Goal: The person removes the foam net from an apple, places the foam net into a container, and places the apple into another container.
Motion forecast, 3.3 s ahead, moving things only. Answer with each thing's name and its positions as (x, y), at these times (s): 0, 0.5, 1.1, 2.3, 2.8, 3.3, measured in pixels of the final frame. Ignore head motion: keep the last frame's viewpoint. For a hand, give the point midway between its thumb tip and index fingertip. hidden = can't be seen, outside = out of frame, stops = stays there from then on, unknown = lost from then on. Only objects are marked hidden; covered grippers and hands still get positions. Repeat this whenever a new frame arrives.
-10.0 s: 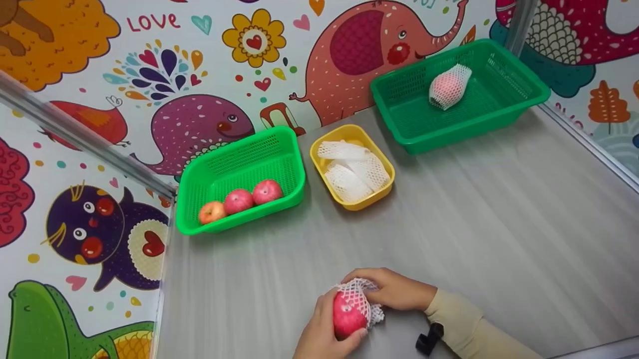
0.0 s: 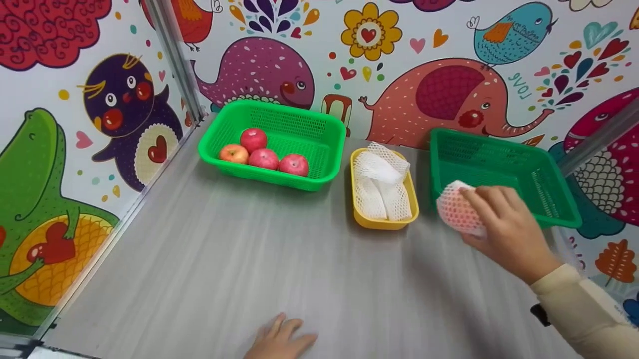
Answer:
orange-red apple: (463, 209) (412, 258) (368, 285) (308, 283) (301, 267) (300, 138)
white foam net: (460, 207) (409, 256) (364, 285) (396, 156) (375, 186) (375, 184)
left hand: (321, 354) (380, 262) (355, 277) (313, 286) (307, 268) (299, 144)
right hand: (461, 219) (412, 275) (371, 304) (414, 163) (368, 214) (365, 218)

